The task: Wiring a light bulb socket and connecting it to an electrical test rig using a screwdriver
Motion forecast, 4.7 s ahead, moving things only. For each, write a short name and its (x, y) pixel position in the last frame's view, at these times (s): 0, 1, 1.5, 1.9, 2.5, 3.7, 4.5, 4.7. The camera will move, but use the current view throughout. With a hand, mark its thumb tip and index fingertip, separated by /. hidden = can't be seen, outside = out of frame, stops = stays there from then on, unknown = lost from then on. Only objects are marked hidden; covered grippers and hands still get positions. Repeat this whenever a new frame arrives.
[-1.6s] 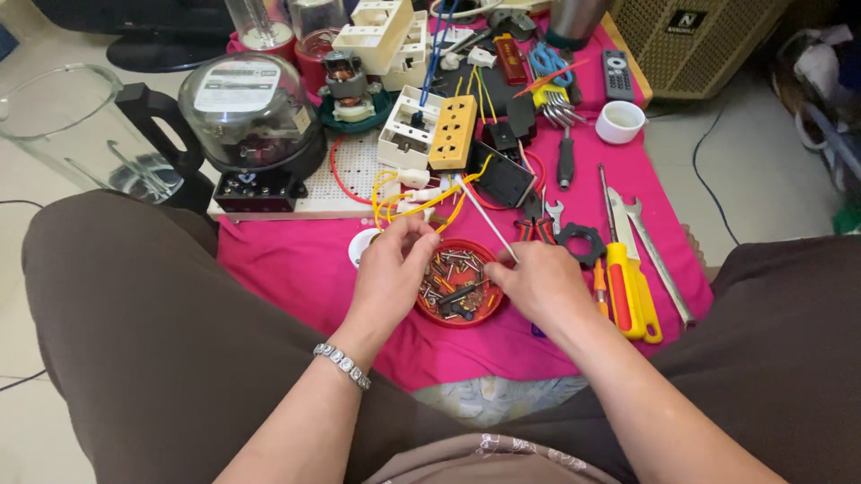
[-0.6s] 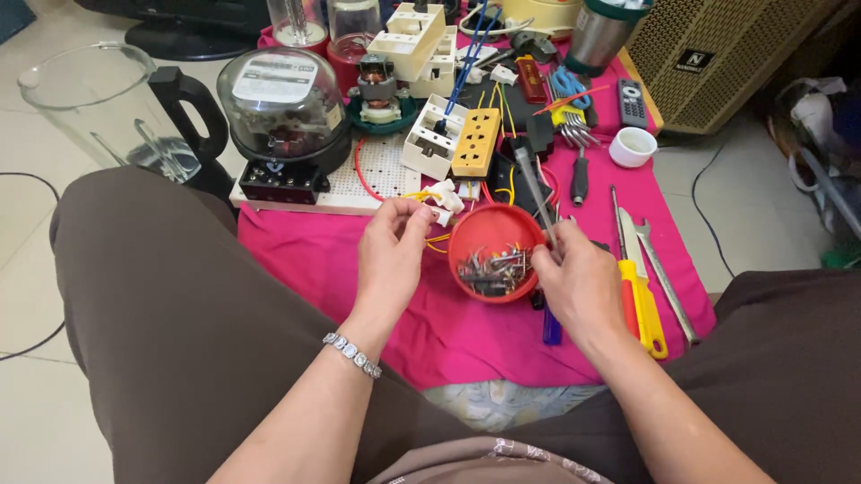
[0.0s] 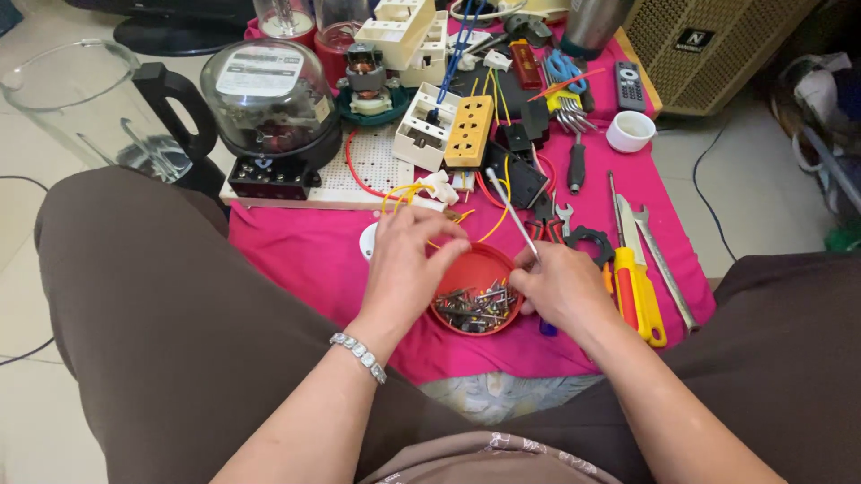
red-handled screwdriver: (529, 242) (541, 243) (503, 241) (493, 260) (469, 273) (460, 287) (452, 283) (450, 283)
white light bulb socket: (369, 242) (391, 244) (394, 239) (357, 210) (360, 202) (364, 202) stops
left hand: (464, 248)/(463, 240) (364, 236)/(360, 221) (415, 256)/(385, 221) (382, 211)/(338, 193) (359, 191)/(331, 172) (356, 191)/(361, 190) (358, 196)/(372, 200) (360, 197)/(373, 205)
right hand: (516, 282)/(512, 277) (519, 269)/(520, 265) (509, 262)/(494, 237) (497, 283)/(479, 255) (487, 300)/(469, 271) (478, 271)/(457, 296) (468, 279)/(440, 274) (465, 288)/(445, 274)

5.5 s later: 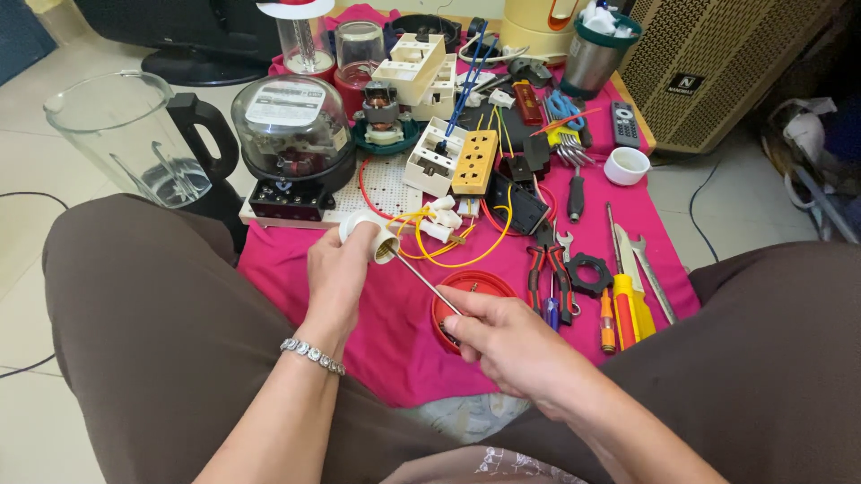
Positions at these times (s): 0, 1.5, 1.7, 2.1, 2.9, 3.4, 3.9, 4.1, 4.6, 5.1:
red-handled screwdriver: (447, 302) (456, 298) (460, 301) (463, 298) (454, 302) (456, 303) (459, 300) (452, 295) (372, 270) (374, 289)
white light bulb socket: (370, 238) (382, 251) (387, 253) (391, 257) (380, 255) (377, 252) (344, 246) (333, 241) (317, 240) (320, 242)
left hand: (367, 229)/(376, 234) (392, 245)/(385, 253) (398, 248)/(388, 254) (402, 254)/(387, 255) (391, 251)/(372, 248) (390, 262)/(375, 247) (348, 226)/(333, 237) (329, 221)/(323, 234) (314, 220)/(306, 233) (318, 223)/(310, 234)
right hand: (453, 323)/(435, 299) (471, 306)/(463, 317) (472, 319)/(468, 313) (475, 312)/(470, 311) (464, 316)/(459, 308) (477, 318)/(468, 318) (478, 319)/(468, 317) (465, 310)/(458, 306) (392, 290)/(385, 291) (390, 319)/(393, 313)

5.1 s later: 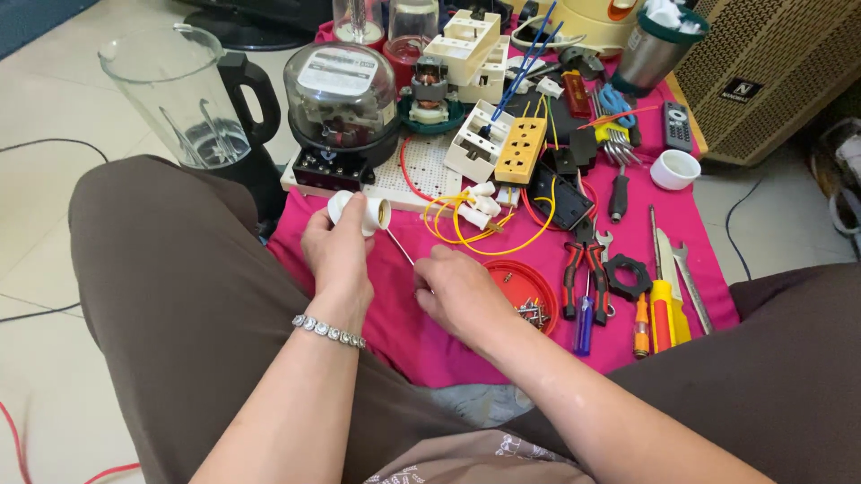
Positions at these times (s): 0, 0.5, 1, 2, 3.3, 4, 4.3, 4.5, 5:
red-handled screwdriver: (413, 265) (424, 276) (471, 342) stops
white light bulb socket: (361, 212) (374, 223) (404, 237) (408, 259) stops
tiny terminal screw: hidden hidden (477, 258) (536, 269) (524, 270) stops
left hand: (362, 192)/(350, 204) (377, 209)/(362, 215) (396, 209)/(381, 226) (507, 249)/(510, 233) (517, 267)/(520, 259) stops
right hand: (422, 298)/(426, 292) (427, 289)/(433, 284) (480, 271)/(478, 261) (540, 269)/(542, 252) (530, 282)/(541, 265) (524, 281)/(529, 270) stops

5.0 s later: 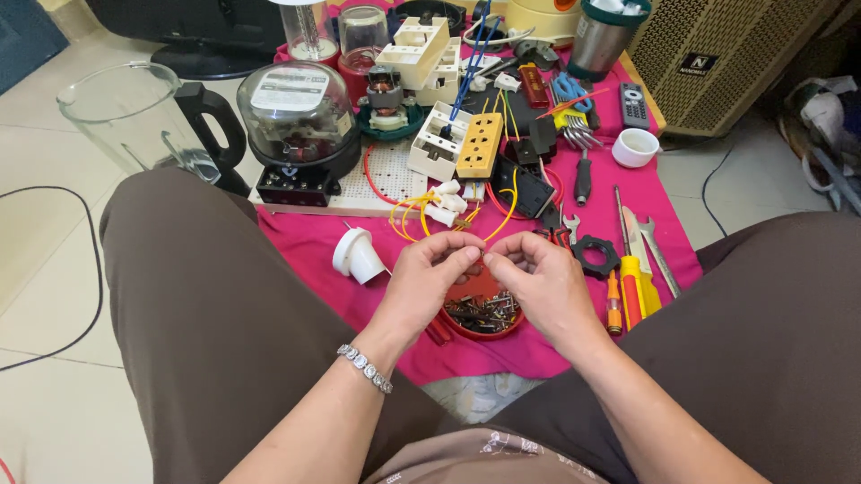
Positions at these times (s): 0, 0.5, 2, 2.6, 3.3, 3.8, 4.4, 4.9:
right hand: (489, 263)/(490, 260) (483, 266)/(489, 262) (485, 264)/(484, 268) stops

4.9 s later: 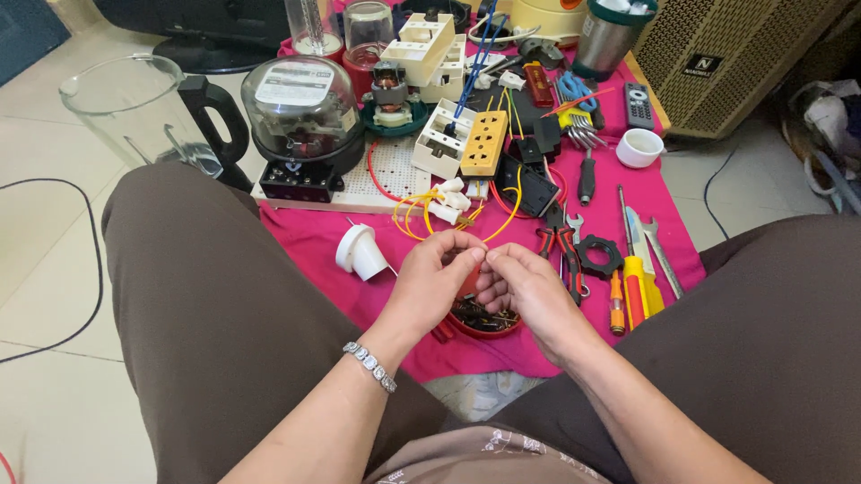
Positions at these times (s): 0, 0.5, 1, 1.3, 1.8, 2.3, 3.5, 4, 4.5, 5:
white light bulb socket: (362, 253) (362, 253) (362, 253) (362, 253) (345, 242) (360, 215) (494, 252) (485, 258) (469, 243) (458, 236)
left hand: (480, 256)/(485, 250) (472, 253)/(475, 249) (495, 265)/(494, 260) (475, 261)/(476, 250) (359, 225)/(326, 208) (373, 203)/(346, 205) (483, 244)/(480, 215) (481, 237)/(476, 220) (462, 216)/(463, 211) (451, 209)/(450, 202)
right hand: (493, 254)/(481, 268) (510, 241)/(494, 253) (540, 236)/(531, 245) (537, 237)/(527, 245) (522, 243)/(515, 250) (514, 255)/(508, 261) (512, 235)/(503, 233) (513, 228)/(495, 232) (506, 235)/(492, 239) (506, 236)/(496, 235)

